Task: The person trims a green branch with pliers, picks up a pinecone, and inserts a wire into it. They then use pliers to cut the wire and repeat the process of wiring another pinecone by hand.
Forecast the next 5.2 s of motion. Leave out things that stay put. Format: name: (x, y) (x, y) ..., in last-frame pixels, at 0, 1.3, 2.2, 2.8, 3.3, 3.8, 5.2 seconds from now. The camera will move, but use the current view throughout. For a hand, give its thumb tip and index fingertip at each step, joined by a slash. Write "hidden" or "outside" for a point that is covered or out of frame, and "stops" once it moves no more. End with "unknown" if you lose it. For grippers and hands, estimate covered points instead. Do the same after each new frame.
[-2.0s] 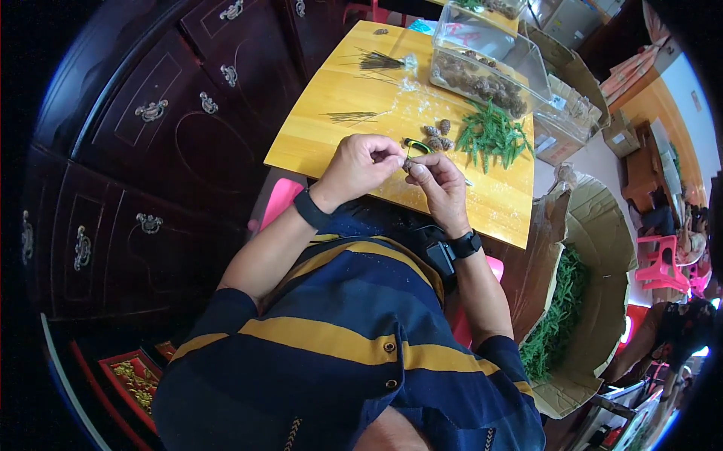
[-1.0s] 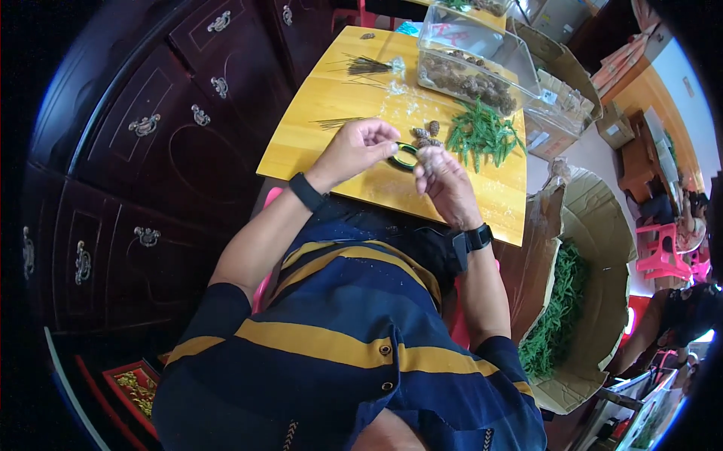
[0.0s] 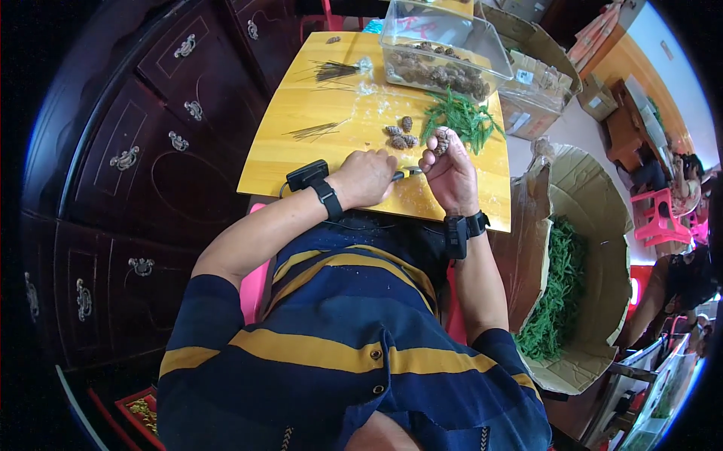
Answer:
yellow and black pliers: (400, 174) (363, 161) (359, 173) (357, 178) (353, 172) (356, 175) (392, 170)
small brown pinecone: (442, 143) (413, 155) (404, 165) (410, 173) (396, 164) (403, 168) (413, 106)
thin dark wire: hidden (415, 137) (399, 152) (401, 159) (394, 154) (400, 157) hidden
left hand: (390, 184)/(386, 167) (345, 173)/(347, 158) (346, 187)/(343, 176) (344, 191)/(345, 177) (338, 185)/(338, 174) (345, 188)/(344, 179) (367, 165)/(364, 146)
right hand: (455, 140)/(440, 131) (420, 145)/(409, 143) (399, 157)/(395, 157) (415, 159)/(397, 173) (401, 159)/(393, 159) (412, 164)/(400, 167) (414, 125)/(419, 121)

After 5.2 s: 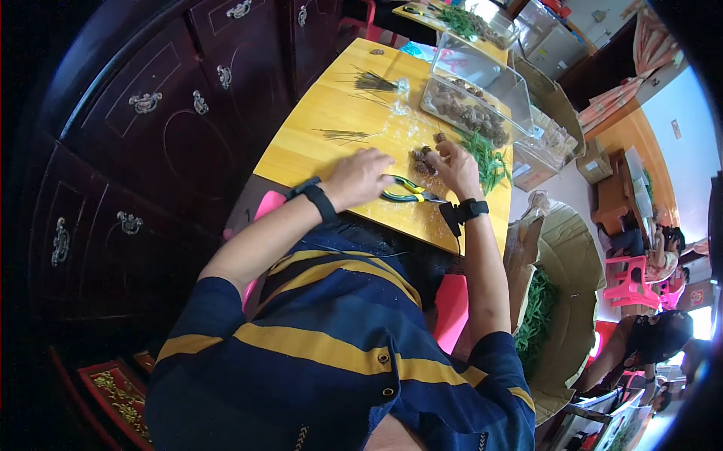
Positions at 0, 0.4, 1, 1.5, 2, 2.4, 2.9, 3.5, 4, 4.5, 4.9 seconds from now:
small brown pinecone: (433, 168) (433, 168) (440, 165) (440, 166) (435, 166) (433, 167) (433, 167) (455, 161) (447, 164) hidden hidden
thin dark wire: hidden hidden hidden hidden hidden hidden hidden (331, 150) (318, 164) stops
thin dark wire: hidden hidden hidden hidden hidden hidden hidden (372, 187) (372, 187) (342, 193) (319, 182)
thin dark wire: hidden hidden hidden (350, 156) (345, 158) (345, 173) (356, 158) (356, 158) (356, 158) (342, 171) (345, 177)
left hand: (388, 181)/(388, 163) (352, 151)/(360, 139) (343, 166)/(353, 157) (333, 172)/(340, 155) (323, 155)/(329, 149) (328, 159)/(321, 158) (328, 155)/(323, 155) (328, 188)/(328, 176) (318, 206)/(322, 192) (322, 204)/(323, 194) (316, 202)/(319, 187)
right hand: (436, 155)/(441, 153) (429, 175)/(430, 169) (434, 173)/(436, 161) (435, 168)/(438, 156) (431, 169)/(431, 156) (428, 171)/(428, 157) (430, 169)/(430, 161) (465, 156)/(456, 153) (456, 158)/(444, 154) (349, 194)/(341, 180) (364, 190)/(360, 175)

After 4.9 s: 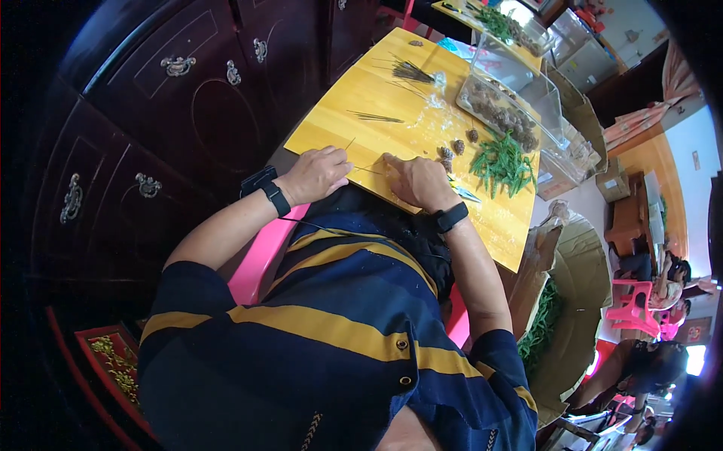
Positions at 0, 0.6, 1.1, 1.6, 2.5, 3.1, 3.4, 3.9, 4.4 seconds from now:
small brown pinecone: hidden hidden hidden (443, 172) (433, 180) (428, 185) (425, 184) (425, 188) (429, 190)
thin dark wire: (349, 144) (343, 142) (330, 146) (386, 162) (419, 184) stops
left hand: (345, 183)/(350, 169) (326, 176)/(335, 153) (312, 164)/(318, 154) (368, 163)/(367, 166) (412, 186)/(404, 188) (410, 190)/(402, 193) (410, 187)/(402, 191) (410, 187)/(404, 188) (413, 183)/(409, 183)
right hand: (394, 177)/(391, 162) (396, 186)/(390, 159) (396, 177)/(394, 155) (457, 169)/(434, 158) (430, 188)/(428, 169) (419, 197)/(424, 175) (427, 193)/(422, 175) (437, 181)/(420, 176) (442, 181)/(423, 182)

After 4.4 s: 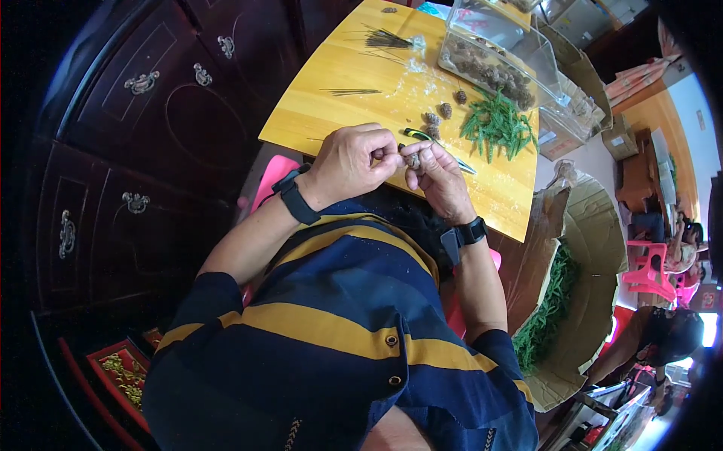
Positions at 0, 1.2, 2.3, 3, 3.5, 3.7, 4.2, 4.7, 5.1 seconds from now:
small brown pinecone: (413, 161) (407, 169) (410, 183) (402, 169) (397, 167) (397, 169) (398, 159) (397, 160) (390, 171)
thin dark wire: (402, 157) (398, 158) (408, 172) (400, 159) (399, 154) (399, 153) (395, 147) (394, 148) (389, 158)
left hand: (393, 156)/(389, 156) (390, 156)/(386, 150) (401, 172)/(411, 161) (397, 157)/(398, 156) (394, 151)/(393, 151) (394, 151)/(393, 151) (389, 142)/(389, 145) (384, 140)/(387, 144) (388, 148)/(388, 152)
right hand: (427, 150)/(406, 153) (419, 154)/(402, 160) (423, 164)/(400, 178) (411, 157)/(396, 162) (398, 164)/(395, 163) (400, 162)/(395, 163) (402, 162)/(394, 159) (401, 164)/(392, 161) (392, 174)/(385, 170)

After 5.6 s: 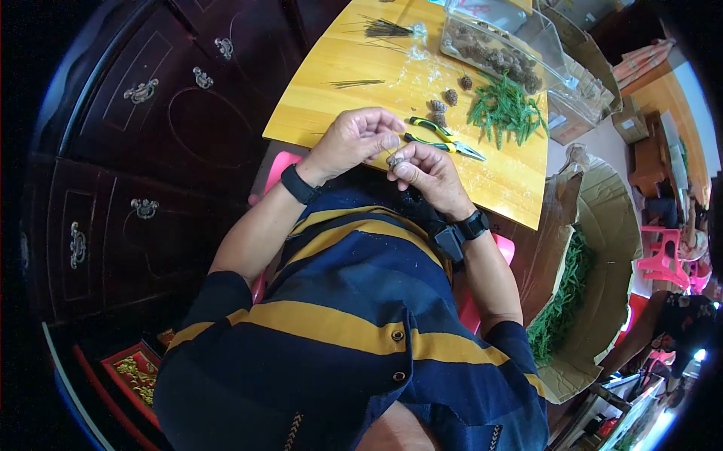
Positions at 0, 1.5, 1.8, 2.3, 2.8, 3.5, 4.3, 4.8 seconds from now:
yellow and black pliers: (445, 139) (445, 139) (445, 139) (458, 146) (448, 151) (429, 132) (422, 140) (408, 137)
small brown pinecone: (395, 162) (405, 161) (449, 145) (516, 124) (511, 123) (477, 130) (470, 141) (456, 128)
thin dark wire: (395, 151) (402, 151) hidden hidden hidden (466, 119) (469, 128) (446, 118)
left hand: (397, 135)/(399, 138) (396, 149)/(396, 148) (412, 136)/(413, 131) (435, 161)/(445, 134) (412, 167)/(408, 152) (384, 152)/(406, 122) (380, 154)/(397, 130) (380, 153)/(383, 134)
right hand: (398, 166)/(392, 163) (404, 156)/(406, 156) (436, 142)/(428, 146) (522, 123)/(512, 119) (511, 123)/(501, 117) (480, 127)/(466, 124) (476, 135)/(458, 135) (450, 128)/(445, 124)

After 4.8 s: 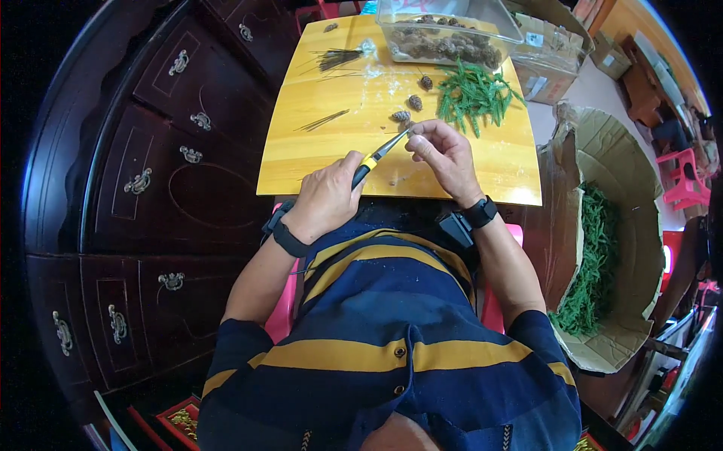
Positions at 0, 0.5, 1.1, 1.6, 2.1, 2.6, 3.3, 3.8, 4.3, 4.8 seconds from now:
yellow and black pliers: (369, 162) (378, 174) (370, 174) (361, 171) (342, 164) (348, 184) (400, 177) (369, 180) stops
small brown pinecone: (415, 136) (428, 151) (427, 153) (412, 146) (421, 130) (417, 69) (399, 77) stops
small brown pinecone: (415, 103) (415, 103) (415, 103) (415, 103) (415, 103) (415, 103) (416, 110) (413, 130) (408, 142) (396, 153)
thin dark wire: (410, 127) (422, 134) (421, 139) (410, 137) (416, 122) hidden hidden hidden hidden hidden
thin dark wire: (309, 177) (309, 177) (309, 177) (309, 177) (309, 177) (309, 177) (309, 177) (321, 175) (304, 170) (314, 154)
thin dark wire: hidden (343, 162) (343, 162) (343, 162) (343, 162) (343, 162) (343, 162) (343, 162) (303, 156) (289, 165)
left hand: (360, 181)/(357, 163) (368, 190)/(368, 168) (364, 187)/(364, 166) (365, 189)/(362, 170) (376, 180)/(370, 159) (388, 190)/(379, 173) (432, 177)/(425, 157) (321, 193)/(317, 178) (295, 194)/(300, 179) (304, 176)/(307, 170)
right hand: (415, 136)/(412, 133) (432, 140)/(421, 153) (430, 139)/(419, 156) (415, 138)/(406, 149) (424, 121)/(420, 130) (420, 68)/(416, 73) (423, 112)/(426, 106) (428, 126)/(426, 120) (417, 144)/(416, 134) (409, 150)/(403, 139)

